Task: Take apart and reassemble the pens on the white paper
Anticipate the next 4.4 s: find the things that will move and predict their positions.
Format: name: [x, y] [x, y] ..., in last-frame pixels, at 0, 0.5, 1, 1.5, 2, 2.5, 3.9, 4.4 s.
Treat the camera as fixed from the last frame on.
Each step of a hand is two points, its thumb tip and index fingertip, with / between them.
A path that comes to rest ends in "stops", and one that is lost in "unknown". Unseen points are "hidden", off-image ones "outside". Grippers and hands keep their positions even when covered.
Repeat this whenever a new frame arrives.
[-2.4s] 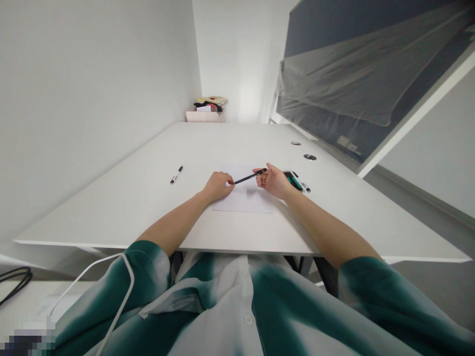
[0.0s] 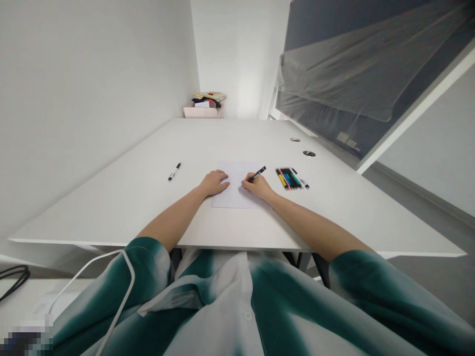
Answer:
black pen: [254, 176] [260, 173] [256, 176] [251, 171] [251, 170] [248, 171] [250, 181] [278, 177]
left hand: [228, 184]/[228, 179] [228, 184]/[228, 179] [241, 184]/[243, 182] [235, 179]/[235, 179] [235, 178]/[236, 178] [231, 177]/[233, 178] [226, 177]/[228, 167] [226, 179]/[228, 169]
right hand: [243, 183]/[245, 185] [245, 177]/[248, 180] [241, 179]/[241, 180] [262, 159]/[251, 169] [264, 161]/[252, 167] [263, 163]/[252, 168] [257, 185]/[257, 186] [278, 181]/[280, 183]

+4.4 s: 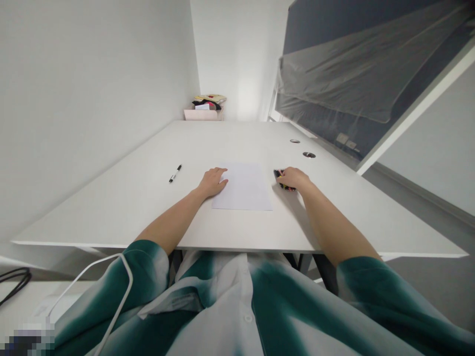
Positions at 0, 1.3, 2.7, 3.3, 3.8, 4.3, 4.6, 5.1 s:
left hand: [226, 180]/[228, 171] [226, 182]/[228, 175] [226, 182]/[225, 177] [224, 182]/[223, 177] [224, 182]/[223, 177] [206, 168]/[207, 165] [186, 172]/[182, 168] [178, 173]/[175, 171]
right hand: [278, 182]/[280, 184] [282, 183]/[285, 187] [251, 184]/[251, 180] stops

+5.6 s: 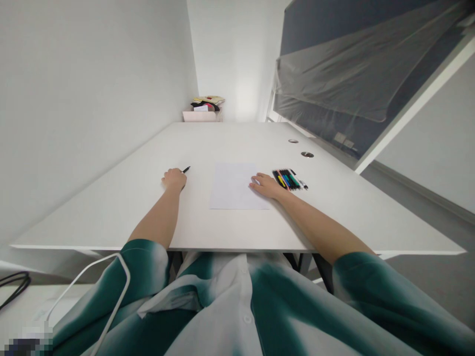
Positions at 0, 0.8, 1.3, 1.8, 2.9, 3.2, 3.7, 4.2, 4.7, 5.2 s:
white pen with black grip: [180, 175] [233, 177] [238, 177] stops
left hand: [182, 174]/[181, 174] [234, 177]/[228, 174] [225, 180]/[227, 178] stops
right hand: [250, 185]/[251, 179] [244, 183]/[241, 182] [249, 180]/[249, 179] [251, 179]/[252, 177] [252, 178]/[254, 177] [252, 178]/[254, 177] [252, 177]/[254, 176] stops

